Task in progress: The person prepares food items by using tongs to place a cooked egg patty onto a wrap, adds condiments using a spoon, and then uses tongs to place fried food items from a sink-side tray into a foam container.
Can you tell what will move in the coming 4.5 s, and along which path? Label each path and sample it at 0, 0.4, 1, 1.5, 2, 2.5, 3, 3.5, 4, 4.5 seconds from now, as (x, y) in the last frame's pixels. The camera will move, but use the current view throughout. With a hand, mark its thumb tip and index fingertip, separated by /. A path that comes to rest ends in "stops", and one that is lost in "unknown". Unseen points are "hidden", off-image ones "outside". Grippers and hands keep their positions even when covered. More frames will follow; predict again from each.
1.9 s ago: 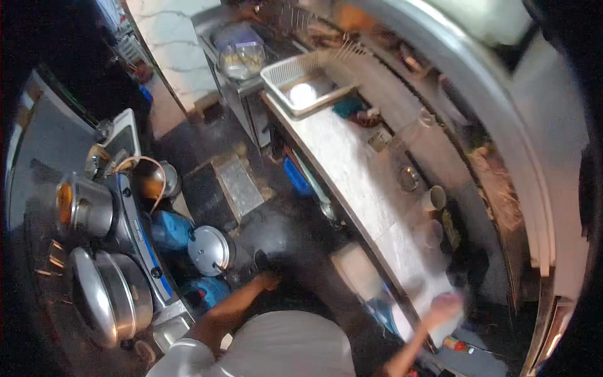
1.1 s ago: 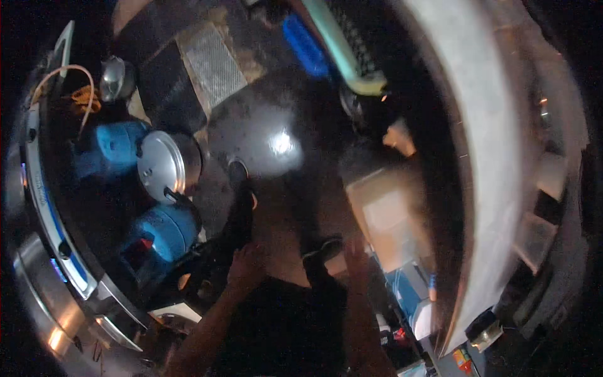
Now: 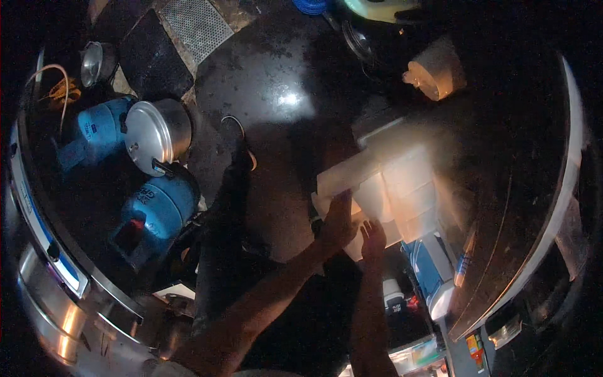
white foam clamshell container: (347, 193) (340, 198) (350, 199) (220, 186) (111, 52) hidden hidden hidden hidden hidden
left hand: (357, 214)/(352, 188) (362, 223)/(352, 193) (363, 256)/(353, 221) (185, 281)/(132, 202) (68, 82)/(80, 83) unknown
right hand: (377, 225)/(376, 216) (374, 230)/(375, 229) (378, 256)/(369, 251) (118, 253)/(125, 225) unknown

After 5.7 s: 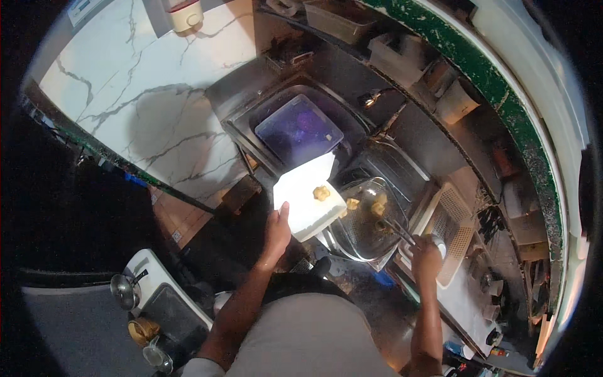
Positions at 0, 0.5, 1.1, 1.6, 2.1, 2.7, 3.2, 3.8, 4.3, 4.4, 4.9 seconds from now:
white foam clamshell container: (307, 197) (315, 199) (324, 205) (313, 203) (298, 203) (313, 206) (302, 207) (307, 206) (311, 206) (307, 205) (302, 199)
metal tongs: (398, 230) (404, 238) (378, 231) (403, 235) (383, 222) (348, 232) (414, 231) (398, 235) (360, 236) (369, 235) (398, 226)
golden fried dumpling: (321, 193) (329, 196) (337, 203) (329, 200) (312, 197) (328, 199) (320, 199) (325, 198) (329, 200) (324, 198) (321, 192)
golden fried dumpling: hidden (385, 212) (346, 214) (338, 211) (323, 207) (335, 211) (327, 212) (332, 210) (336, 212) (332, 210) (328, 205)
golden fried dumpling: hidden hidden hidden hidden (362, 206) (317, 210) (310, 207) (314, 207) (319, 208) (314, 206) (310, 201)
golden fried dumpling: hidden hidden hidden hidden hidden hidden (376, 217) (379, 214) (330, 222) (324, 219) (322, 213)
left hand: (285, 202)/(290, 210) (291, 204)/(295, 208) (299, 206)/(304, 215) (292, 208)/(298, 217) (273, 209)/(283, 220) (290, 214)/(295, 220) (275, 214)/(287, 222) (283, 213)/(291, 221) (286, 212)/(295, 219) (281, 212)/(292, 221) (275, 207)/(286, 213)
right hand: (411, 245)/(415, 237) (415, 255)/(419, 247) (394, 254)/(399, 242) (419, 248)/(422, 240) (400, 233)/(400, 232) (366, 250)/(369, 236) (426, 248)/(432, 240) (410, 251)/(412, 243) (379, 262)/(381, 247) (390, 260)/(394, 245) (413, 237)/(416, 231)

